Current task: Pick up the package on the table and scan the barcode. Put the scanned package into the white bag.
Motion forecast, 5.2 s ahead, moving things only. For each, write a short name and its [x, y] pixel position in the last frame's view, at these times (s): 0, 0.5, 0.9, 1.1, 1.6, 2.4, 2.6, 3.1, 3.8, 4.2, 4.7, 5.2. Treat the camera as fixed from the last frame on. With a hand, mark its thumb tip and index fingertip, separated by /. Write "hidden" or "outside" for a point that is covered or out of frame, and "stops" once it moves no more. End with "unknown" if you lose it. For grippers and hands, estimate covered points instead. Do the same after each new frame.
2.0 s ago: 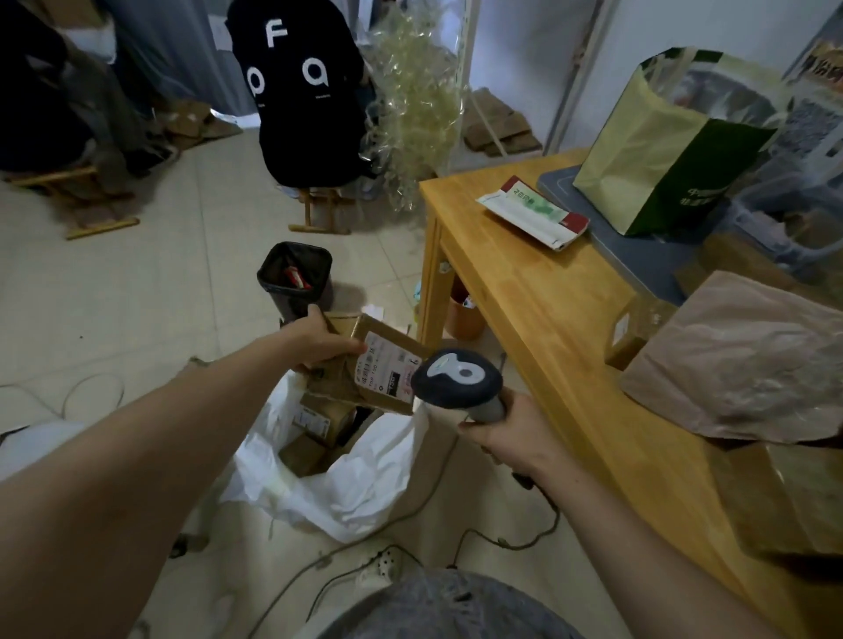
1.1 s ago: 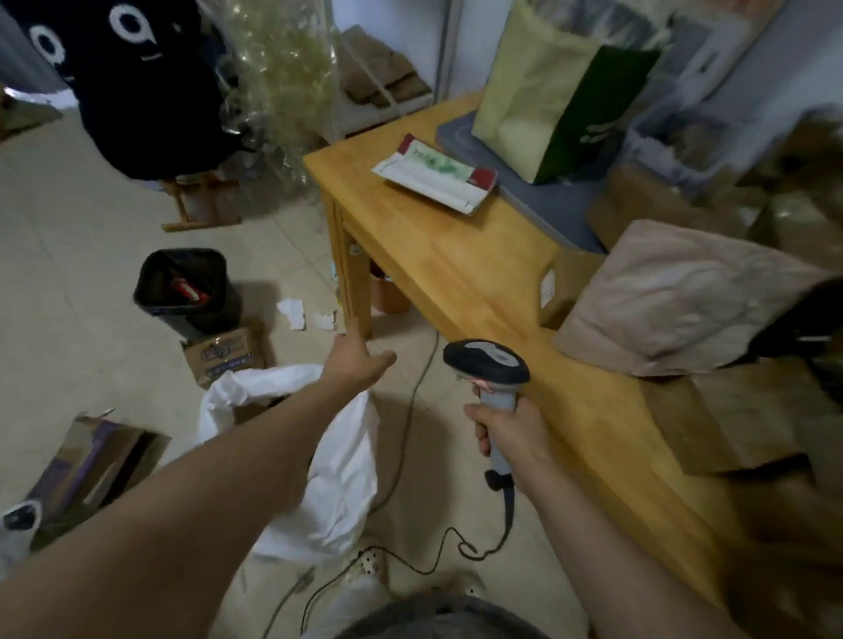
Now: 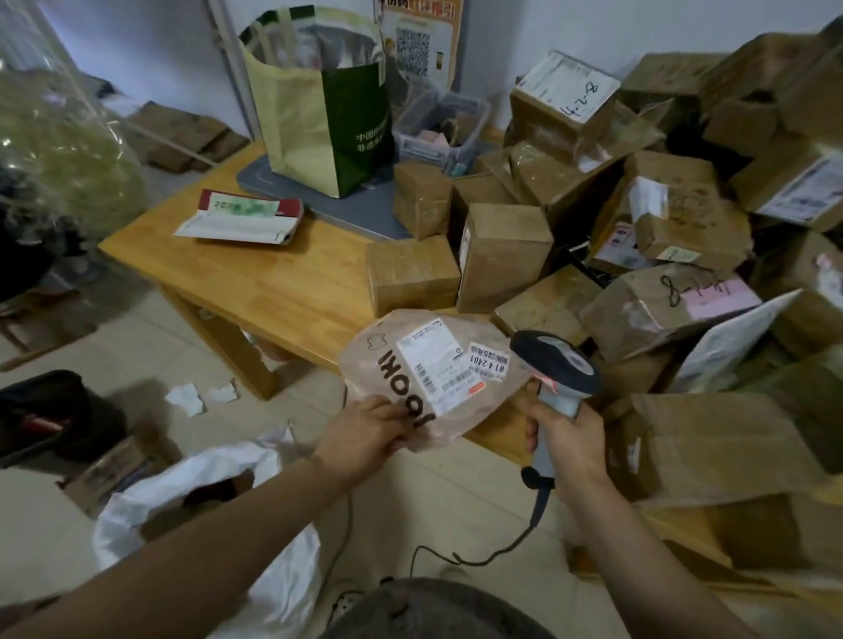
handheld barcode scanner: [556, 378] [483, 392] [477, 380] [473, 376] [433, 384] [425, 379] [396, 374] [276, 427] [294, 423] [381, 346] [461, 348] [489, 353]
beige JOOKI mailer: [432, 374] [425, 377] [415, 375] [407, 374] [388, 379] [386, 378] [321, 374] [124, 513] [158, 525] [183, 531] [214, 539] [214, 539]
small taped box with yellowish label: [412, 274] [412, 274] [412, 274] [412, 274] [412, 274] [412, 274] [412, 274] [412, 274] [412, 274] [412, 274] [418, 274] [406, 337]
left hand: [415, 439]/[413, 437] [417, 448]/[421, 431] [383, 416]/[380, 418] [357, 402]/[356, 404] [331, 394]/[324, 385] [326, 393]/[323, 385] [255, 413]/[261, 407] [75, 539]/[77, 535] [144, 517]/[133, 531] [315, 342]/[287, 319] [408, 296]/[388, 231] [397, 336]/[379, 319]
right hand: [522, 402]/[532, 411] [475, 427]/[477, 432] [475, 417]/[479, 411] [478, 418]/[487, 409] [452, 424]/[460, 407] [446, 416]/[448, 393] [410, 413]/[412, 392] [292, 462]/[295, 451] [298, 459]/[303, 453] [370, 385]/[377, 385] [447, 383]/[458, 379] [462, 385]/[473, 391]

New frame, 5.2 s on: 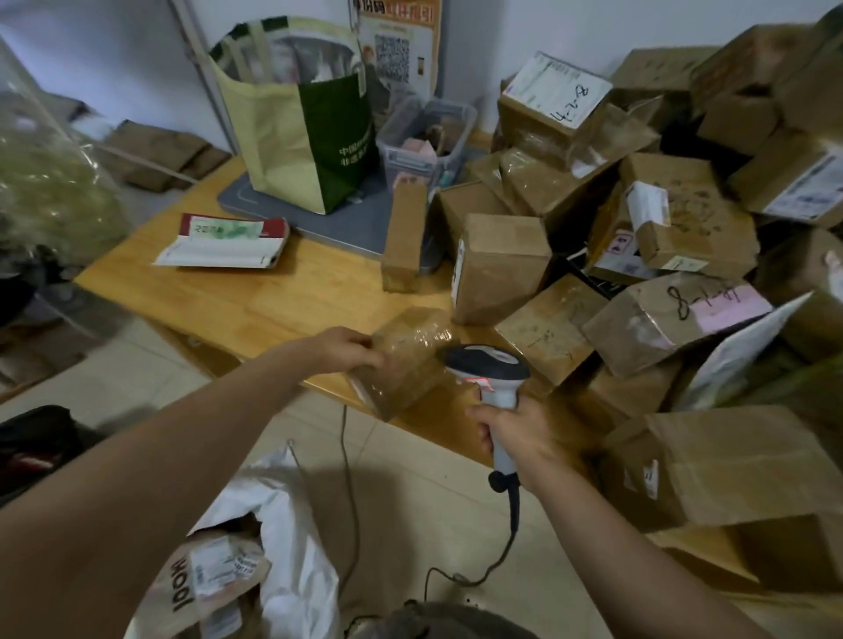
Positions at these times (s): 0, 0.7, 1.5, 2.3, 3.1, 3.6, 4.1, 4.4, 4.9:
handheld barcode scanner: [491, 377] [475, 371] [419, 359] [317, 397] [233, 491] [285, 452] [408, 358] [452, 340] [476, 354]
small taped box with yellowish label: [403, 360] [363, 333] [320, 355] [236, 425] [214, 598] [230, 568] [235, 566] [238, 565] [243, 563]
slim box with blue-marked label: [406, 235] [406, 235] [406, 235] [406, 235] [406, 235] [406, 235] [406, 235] [409, 224] [403, 310]
left hand: [394, 363]/[373, 343] [359, 372]/[336, 352] [323, 403]/[300, 384] [217, 463]/[211, 475] [173, 603]/[159, 627] [195, 536]/[198, 532] [362, 315]/[323, 293] [421, 256]/[359, 222] [387, 332]/[367, 342]
right hand: [465, 411]/[477, 419] [446, 408]/[453, 407] [386, 399]/[402, 404] [293, 444]/[308, 442] [230, 536]/[237, 534] [274, 494]/[282, 492] [388, 397]/[398, 399] [426, 375]/[433, 375] [447, 388]/[453, 390]

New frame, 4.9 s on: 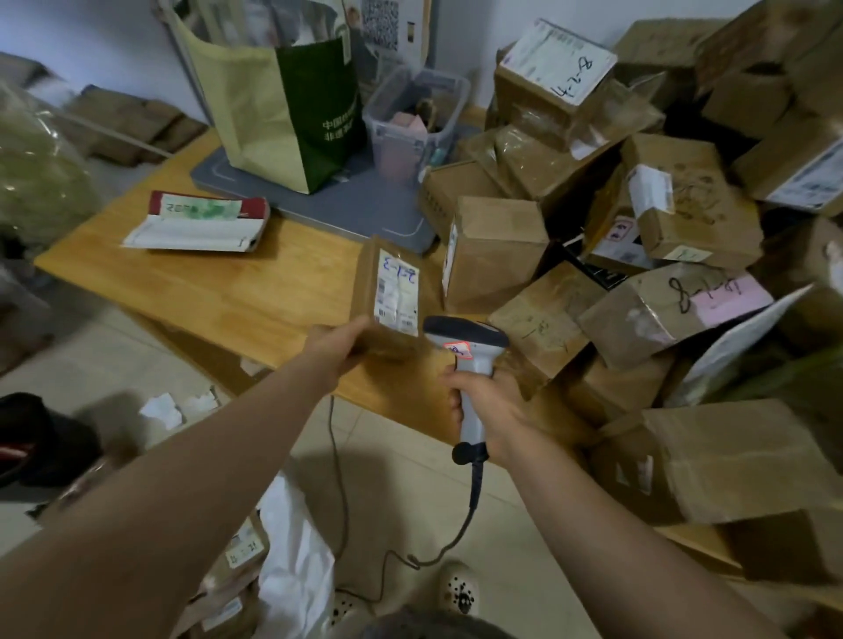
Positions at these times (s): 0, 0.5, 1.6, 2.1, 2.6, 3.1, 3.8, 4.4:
handheld barcode scanner: [469, 347] [445, 372] [398, 386] [259, 469] [274, 452] [497, 398] [775, 407] [678, 381]
slim box with blue-marked label: [393, 298] [378, 333] [334, 352] [203, 519] [156, 566] hidden hidden hidden
cardboard box with pink label: [674, 311] [674, 311] [674, 311] [674, 311] [674, 311] [674, 311] [717, 305] [568, 317]
left hand: [375, 322]/[354, 331] [335, 360]/[328, 358] [280, 369]/[269, 378] [112, 546]/[113, 572] [165, 516]/[146, 523] [440, 373]/[414, 327] [690, 334]/[653, 246] [533, 317]/[502, 275]
right hand: [438, 382]/[444, 384] [428, 411]/[439, 419] [387, 428]/[400, 416] [266, 515]/[271, 503] [272, 499]/[280, 492] [467, 435]/[476, 443] [705, 415]/[714, 420] [610, 395]/[620, 403]

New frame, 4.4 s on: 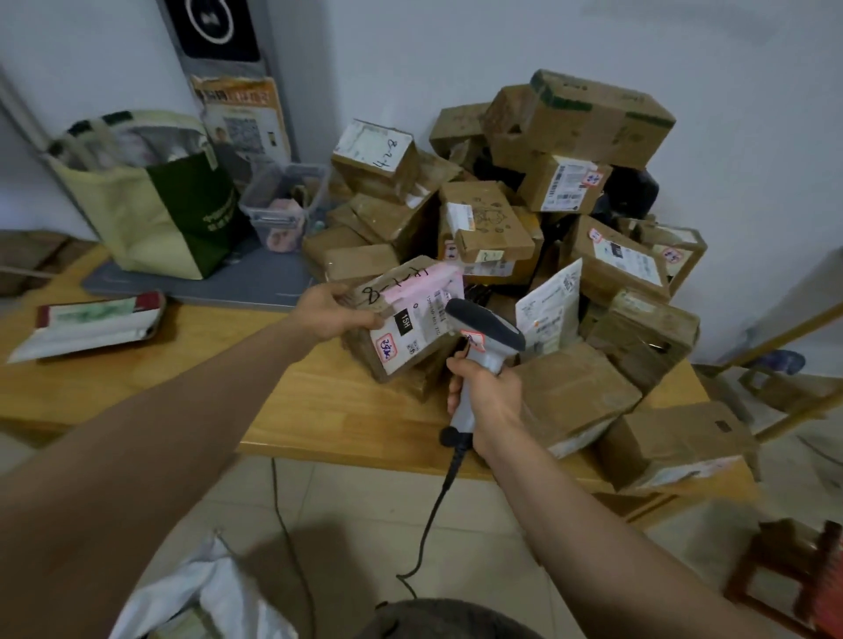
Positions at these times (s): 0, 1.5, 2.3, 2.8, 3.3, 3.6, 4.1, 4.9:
handheld barcode scanner: [486, 340] [330, 338] [175, 496] [222, 473] [419, 396] [573, 397] [626, 441] [627, 475]
cardboard box with pink label: [406, 316] [244, 343] outside outside hidden hidden hidden hidden
larger box with white and blue label: [573, 395] [573, 395] [573, 395] [573, 395] [573, 395] [573, 395] [518, 392] [523, 383]
left hand: [382, 324]/[358, 300] [230, 382]/[204, 375] outside [112, 601]/[111, 623] [379, 418]/[361, 379] [539, 451]/[499, 361] [522, 402]/[476, 370] [519, 395]/[487, 369]
right hand: [447, 365]/[454, 368] [291, 372]/[310, 375] [158, 548]/[171, 544] [204, 520]/[214, 516] [392, 429]/[400, 435] [532, 423]/[543, 429] [581, 454]/[587, 466] [575, 475]/[581, 495]

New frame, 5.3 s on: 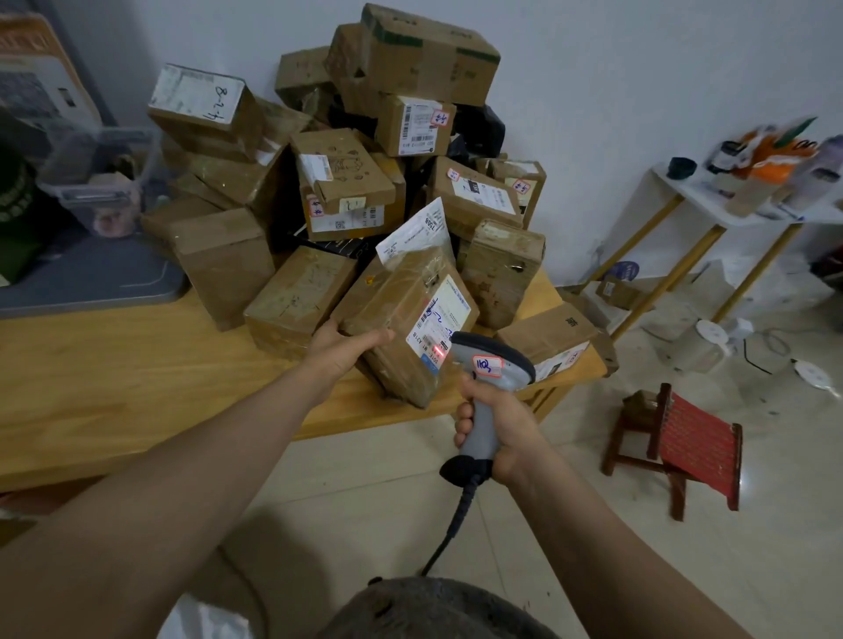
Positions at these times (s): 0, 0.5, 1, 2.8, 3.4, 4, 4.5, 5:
handheld barcode scanner: [491, 372] [302, 366] [66, 550] [142, 602] [135, 591] [146, 588] [153, 601] [169, 617]
larger box with white and blue label: [411, 325] [224, 361] outside outside outside outside outside outside
white woven bag: [204, 621] [204, 621] [204, 621] outside outside outside outside outside
left hand: [396, 329]/[361, 315] [132, 416]/[147, 403] outside outside unknown
right hand: [453, 381]/[458, 396] [271, 426]/[271, 418] [61, 619]/[62, 610] outside/[144, 632] [145, 628]/[151, 602] [147, 632]/[164, 598] [170, 633]/[171, 615] [196, 635]/[189, 630]

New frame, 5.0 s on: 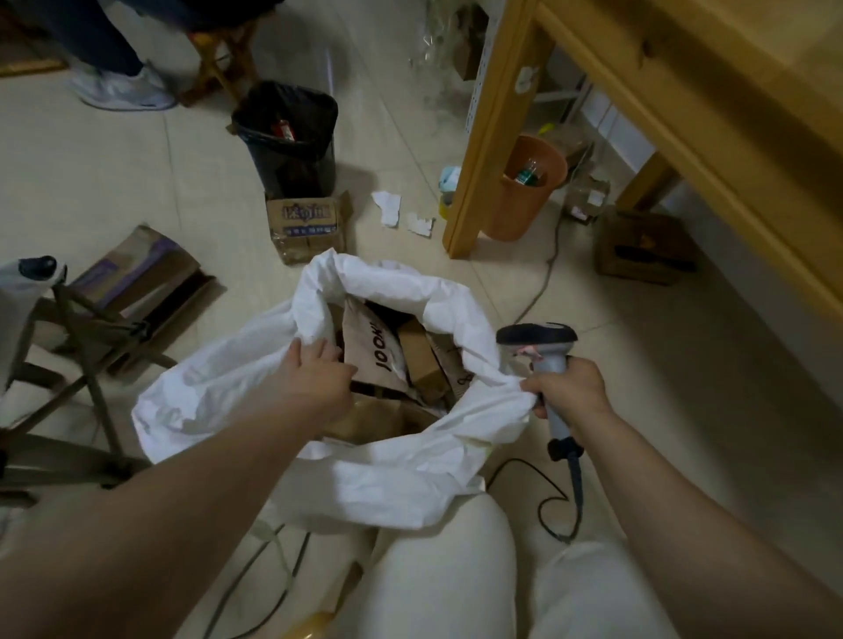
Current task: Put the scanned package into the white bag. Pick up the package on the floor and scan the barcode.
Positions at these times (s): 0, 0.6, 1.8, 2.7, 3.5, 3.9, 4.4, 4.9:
handheld barcode scanner: [541, 349] [478, 327] [564, 308] [580, 391] outside outside outside outside
larger box with white and blue label: [362, 416] [383, 404] [383, 404] hidden hidden hidden hidden hidden
white woven bag: [349, 395] [363, 407] [396, 371] [396, 380] [357, 413] [357, 413] hidden hidden
left hand: [350, 382]/[357, 357] [290, 372]/[262, 374] [320, 402]/[317, 402] [240, 301]/[209, 308] [657, 496]/[674, 439] outside outside outside
right hand: [525, 389]/[532, 379] [465, 362]/[469, 359] [537, 341]/[555, 332] [558, 435]/[568, 422] [790, 625]/outside outside outside outside

